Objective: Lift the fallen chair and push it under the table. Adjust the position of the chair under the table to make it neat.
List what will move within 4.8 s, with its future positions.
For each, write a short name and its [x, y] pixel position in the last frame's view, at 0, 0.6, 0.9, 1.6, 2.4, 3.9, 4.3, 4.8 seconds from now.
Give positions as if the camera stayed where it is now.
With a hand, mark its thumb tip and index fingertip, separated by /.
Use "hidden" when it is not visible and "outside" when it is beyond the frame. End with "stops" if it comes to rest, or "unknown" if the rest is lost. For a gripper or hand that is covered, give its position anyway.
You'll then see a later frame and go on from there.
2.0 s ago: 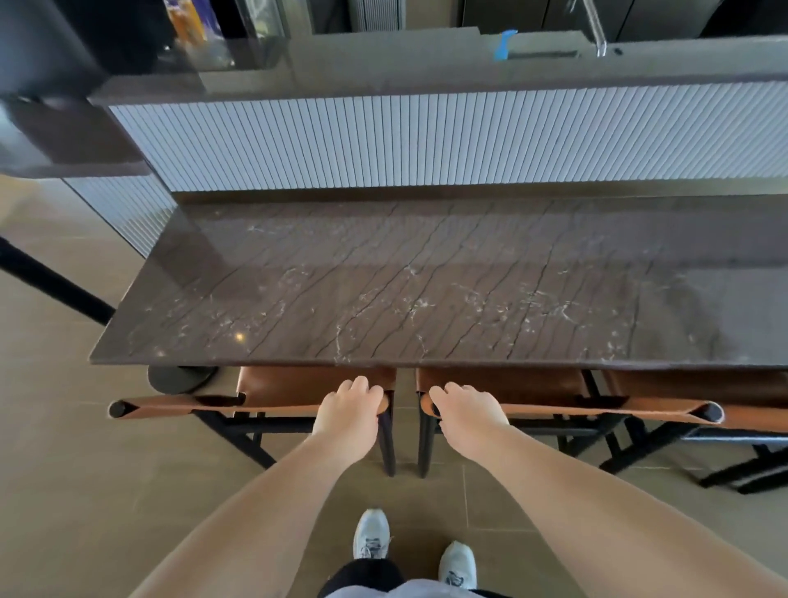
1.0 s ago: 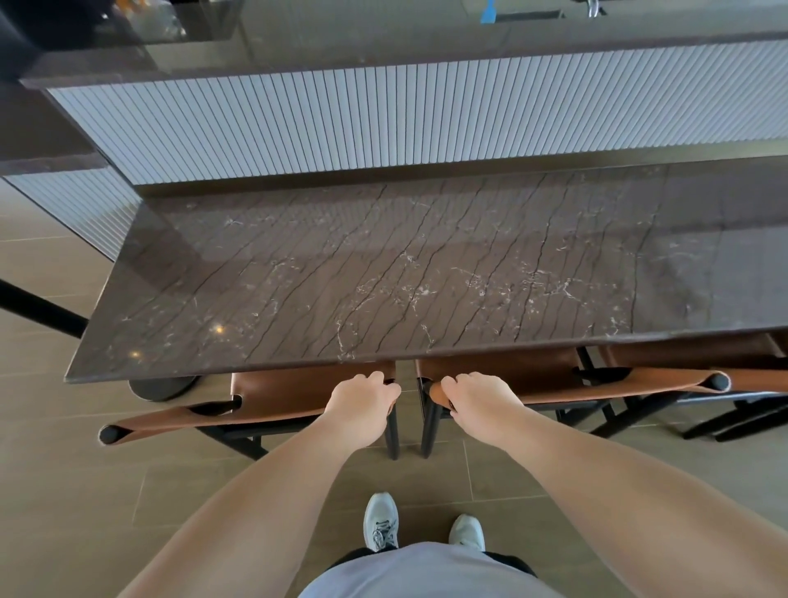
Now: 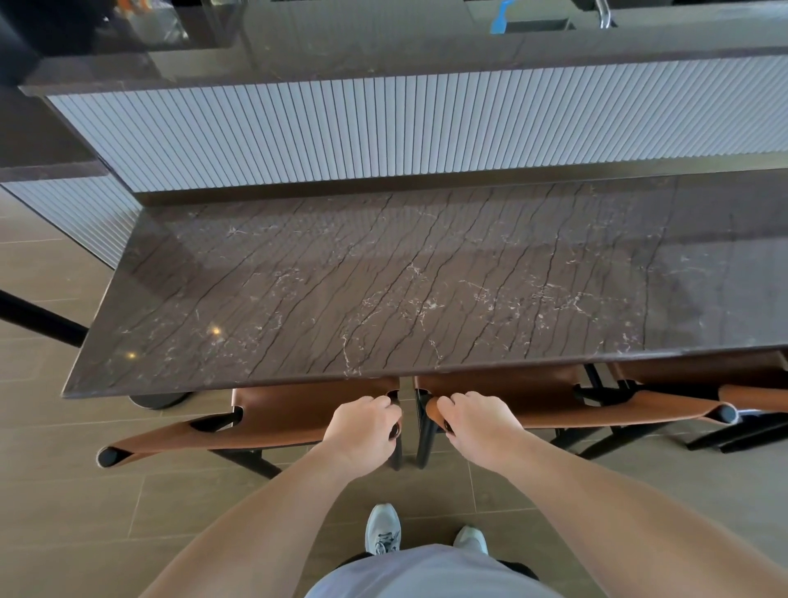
tan leather chair with black frame: [548, 411] [561, 411] [592, 424] [592, 424] [592, 424] [535, 412] [523, 414] [509, 411]
tan leather chair with black frame: [751, 392] [751, 392] [751, 392] [751, 392] [751, 392] outside outside outside
left hand: [394, 429]/[395, 417] [432, 417]/[418, 391] [503, 397]/[498, 386] [732, 477]/[708, 463] [771, 404]/[786, 397] [724, 416]/[701, 401] [725, 410]/[704, 401] [731, 408]/[711, 397]
right hand: [447, 425]/[444, 409] [444, 434]/[446, 400] [485, 420]/[488, 390] [762, 482]/[760, 448] outside outside outside outside/[784, 394]

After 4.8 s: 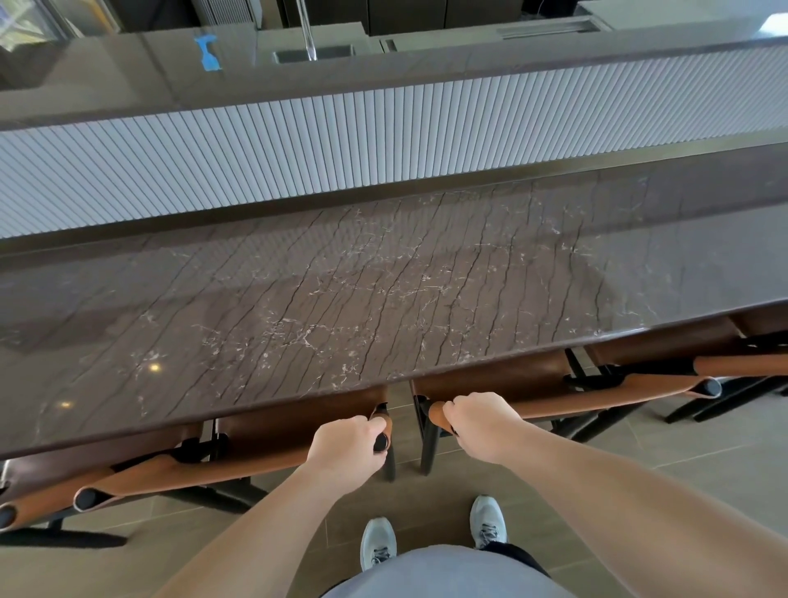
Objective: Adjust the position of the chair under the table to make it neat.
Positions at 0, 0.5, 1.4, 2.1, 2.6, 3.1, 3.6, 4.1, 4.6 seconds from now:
tan leather chair with black frame: [259, 456] [267, 442] stops
tan leather chair with black frame: [552, 398] [553, 402] [553, 402] [553, 402] [553, 402] [553, 402] [553, 402] [549, 400] [518, 406]
left hand: [387, 441]/[378, 431] [390, 387]/[393, 387] [546, 402]/[559, 414] outside outside [764, 321]/[774, 336] [737, 335]/[737, 344] [725, 384]/[708, 373] [712, 390]/[693, 377]
right hand: [464, 425]/[456, 416] [438, 400]/[439, 388] [656, 443]/[640, 438] outside outside outside outside outside outside/[764, 354]

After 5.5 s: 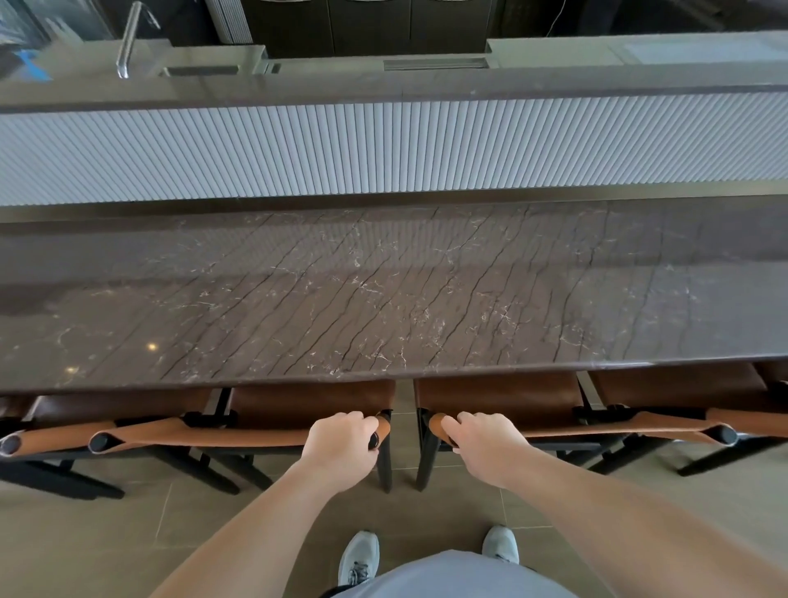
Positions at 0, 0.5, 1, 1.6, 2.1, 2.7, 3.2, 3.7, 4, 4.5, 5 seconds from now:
tan leather chair with black frame: [265, 433] [263, 433] [296, 425] stops
tan leather chair with black frame: [554, 425] [554, 422] [563, 429] [563, 429] [563, 429] [563, 429] [563, 429] [571, 425] [552, 427] [545, 425] [537, 428]
tan leather chair with black frame: [745, 415] [745, 415] [745, 415] [745, 415] [745, 415] [745, 415] [745, 415] outside [786, 419] stops
left hand: [377, 439]/[371, 434] [389, 441]/[379, 423] [426, 385]/[435, 393] [591, 432]/[606, 444] outside outside [721, 368]/[732, 377] [742, 421]/[719, 410] [728, 437]/[703, 419] [734, 436]/[701, 424] [736, 433]/[705, 421]
right hand: [467, 447]/[453, 428] [452, 444]/[444, 419] [471, 439]/[478, 421] [673, 490]/[676, 485] outside outside outside outside outside/[773, 406] outside/[765, 404] outside/[770, 409]

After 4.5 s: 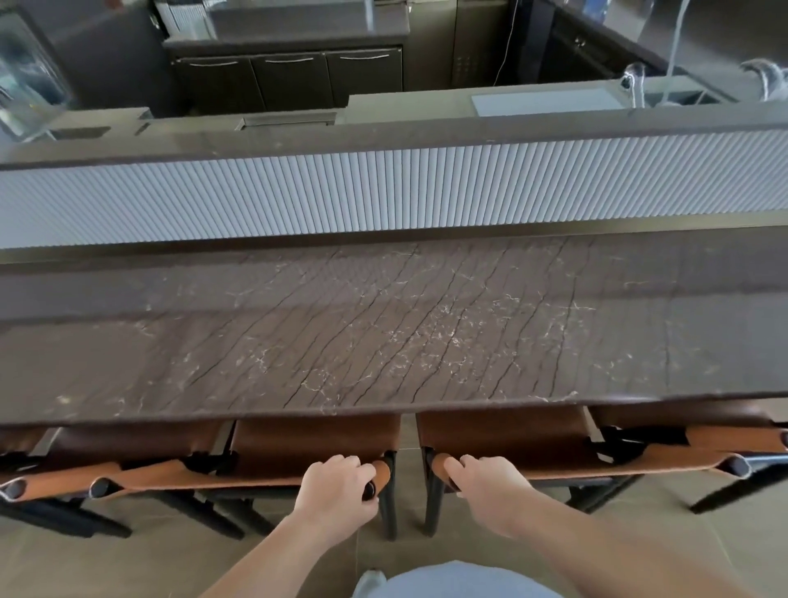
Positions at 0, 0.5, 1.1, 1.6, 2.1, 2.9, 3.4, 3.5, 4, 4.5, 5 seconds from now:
tan leather chair with black frame: [265, 475] [261, 478] [264, 477] [309, 473] stops
tan leather chair with black frame: [733, 436] [733, 436] [733, 436] [733, 436] [733, 436] [733, 436] [733, 436] [733, 436] [733, 436] outside outside
left hand: [374, 492]/[368, 478] [379, 489]/[371, 475] [387, 492]/[383, 470] [479, 407]/[489, 415] [712, 455]/[730, 466] outside [787, 399]/outside [780, 397]/[787, 405] [768, 418]/[758, 422] [738, 472]/[714, 462] [734, 469]/[708, 449]
right hand: [477, 488]/[448, 457] [470, 487]/[447, 462] [456, 486]/[440, 451] [559, 458]/[559, 443] outside outside outside outside outside/[782, 415] [776, 445]/[761, 425] [774, 450]/[766, 435]

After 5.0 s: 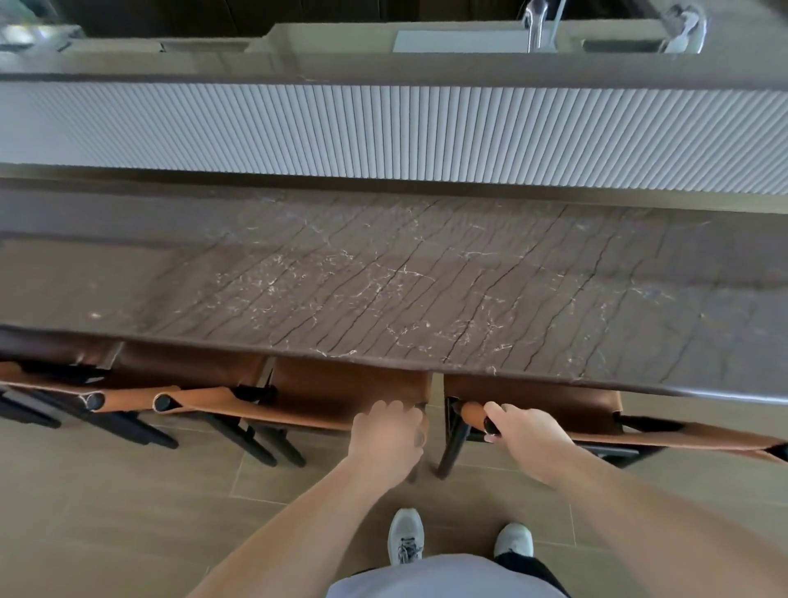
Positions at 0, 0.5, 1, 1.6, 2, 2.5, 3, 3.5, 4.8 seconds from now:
tan leather chair with black frame: [597, 432] [602, 430] [598, 435] [596, 451] [588, 445] [588, 447] [585, 447] [593, 442] [593, 442]
left hand: [421, 439]/[413, 417] [424, 438]/[416, 414] [426, 437]/[416, 415] [423, 436]/[414, 419] [425, 438]/[414, 423] [426, 437]/[413, 425] [425, 438]/[411, 426] [442, 376]/[451, 388] outside
right hand: [485, 430]/[490, 415] [512, 434]/[501, 419] [528, 446]/[512, 429] [518, 455]/[501, 443] [508, 445]/[488, 428] [507, 448]/[486, 427] [511, 454]/[491, 436] [489, 418]/[484, 399] outside

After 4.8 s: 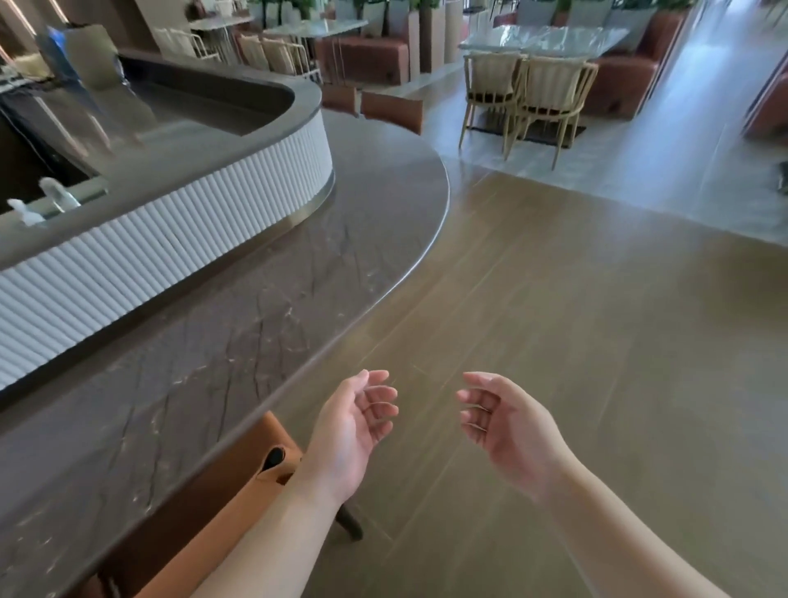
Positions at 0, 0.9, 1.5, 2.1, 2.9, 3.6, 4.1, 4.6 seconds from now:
left hand: [364, 377]/[390, 378] [421, 175]/[433, 176] [515, 137]/[524, 138] [557, 99]/[566, 100] [527, 57]/[534, 57] [510, 32]/[513, 34] [476, 39]/[479, 39] [433, 26]/[436, 26]
right hand: [476, 381]/[461, 376] [501, 183]/[492, 178] [577, 139]/[570, 137] [604, 98]/[596, 98] [561, 55]/[556, 55] [535, 38]/[532, 39] [503, 34]/[499, 36] [459, 25]/[456, 25]

